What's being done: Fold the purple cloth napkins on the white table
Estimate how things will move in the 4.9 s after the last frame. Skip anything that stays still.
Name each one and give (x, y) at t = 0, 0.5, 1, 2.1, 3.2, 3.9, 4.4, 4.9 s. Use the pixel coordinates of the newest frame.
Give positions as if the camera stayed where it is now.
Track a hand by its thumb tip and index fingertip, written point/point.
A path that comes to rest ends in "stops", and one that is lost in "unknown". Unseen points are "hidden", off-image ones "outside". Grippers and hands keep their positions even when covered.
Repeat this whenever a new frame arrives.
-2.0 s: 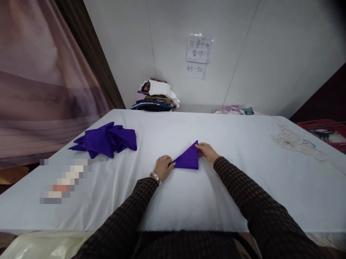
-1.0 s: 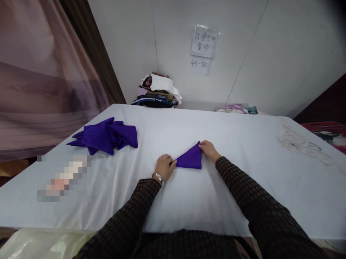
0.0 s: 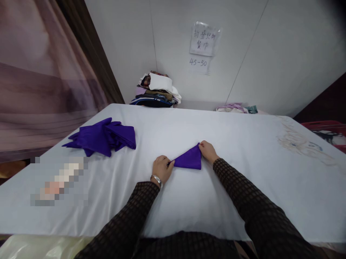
left hand: (173, 161)/(172, 165) (172, 162)/(170, 164) (171, 164)/(181, 159) unknown
right hand: (200, 145)/(199, 147) (199, 146)/(199, 146) (199, 146)/(198, 143) (199, 146)/(198, 148) (183, 151)/(184, 145) stops

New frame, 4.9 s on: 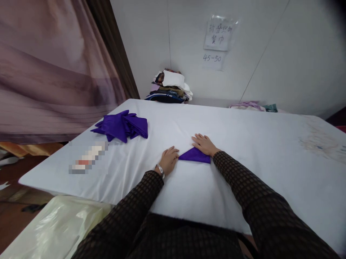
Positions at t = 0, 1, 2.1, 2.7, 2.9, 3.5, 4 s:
left hand: (176, 158)/(180, 159) (203, 166)/(197, 151) (209, 168)/(202, 151) (207, 167)/(202, 152) (208, 168)/(202, 151) (205, 169)/(199, 152) (182, 170)/(178, 158)
right hand: (193, 144)/(192, 138) (193, 143)/(192, 137) (205, 133)/(203, 129) (202, 168)/(202, 153) (200, 152)/(202, 142) stops

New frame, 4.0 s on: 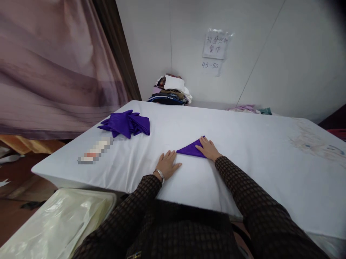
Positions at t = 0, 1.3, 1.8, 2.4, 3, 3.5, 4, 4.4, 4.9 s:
left hand: (180, 163)/(178, 153) (176, 150)/(179, 149) (201, 157)/(195, 145) stops
right hand: (196, 146)/(199, 139) (196, 146)/(198, 139) (198, 144)/(198, 139) (199, 140)/(200, 136) (197, 149)/(197, 140) (199, 142)/(200, 136) (204, 132)/(205, 138) (202, 133)/(204, 137) (201, 135)/(205, 136)

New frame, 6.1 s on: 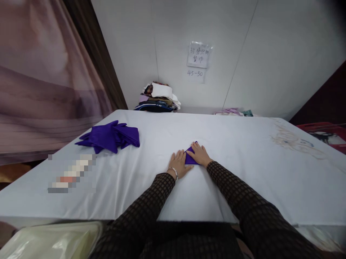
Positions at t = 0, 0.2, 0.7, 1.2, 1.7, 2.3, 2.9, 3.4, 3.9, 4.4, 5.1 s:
left hand: (193, 165)/(186, 153) (185, 168)/(178, 156) (173, 164)/(172, 159) (175, 168)/(175, 169) (189, 163)/(189, 157) (198, 168)/(190, 155) (198, 168)/(190, 155) (198, 168)/(191, 154) (198, 168)/(190, 155) (192, 153)/(190, 151) (195, 151)/(191, 153)
right hand: (187, 151)/(190, 145) (187, 152)/(191, 145) (187, 152)/(191, 145) (188, 155)/(189, 147) (189, 156)/(190, 147) (190, 153)/(190, 146) (190, 148)/(191, 142) (188, 152)/(189, 146) (189, 148)/(189, 143) (190, 146)/(191, 140) (193, 144)/(193, 137)

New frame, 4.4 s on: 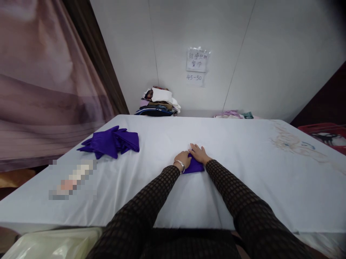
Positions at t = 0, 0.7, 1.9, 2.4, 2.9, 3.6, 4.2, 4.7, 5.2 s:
purple cloth napkin: (193, 164) (192, 165) (183, 161) (188, 160) (192, 163) stops
left hand: (190, 157)/(189, 155) (193, 155)/(190, 157) (181, 149)/(179, 150) (181, 150)/(181, 151) (178, 158)/(174, 152) (176, 156)/(177, 157) (192, 163)/(189, 154) unknown
right hand: (189, 150)/(190, 144) (192, 149)/(192, 142) (194, 162)/(194, 153) (195, 152)/(196, 146) (197, 157)/(197, 147) (186, 182)/(186, 166) (186, 183)/(185, 166) (187, 183)/(187, 166) (196, 193)/(195, 176)

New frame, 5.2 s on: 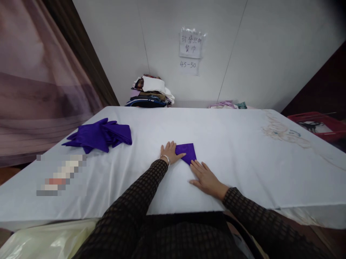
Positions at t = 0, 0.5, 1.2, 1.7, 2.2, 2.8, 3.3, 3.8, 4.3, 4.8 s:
left hand: (183, 153)/(177, 143) (181, 154)/(177, 143) (181, 153)/(176, 143) (183, 153)/(176, 143) (184, 153)/(176, 143) (184, 153)/(176, 143) (186, 160)/(178, 148) (186, 162)/(179, 149) (175, 157)/(170, 150) (169, 153)/(171, 153)
right hand: (190, 182)/(189, 166) (180, 156)/(183, 145) (183, 152)/(186, 144) (185, 171)/(188, 156) (204, 174)/(203, 165) (196, 169)/(196, 167) (206, 168)/(204, 167) (185, 160)/(187, 148) (181, 157)/(185, 147) (181, 157)/(185, 147)

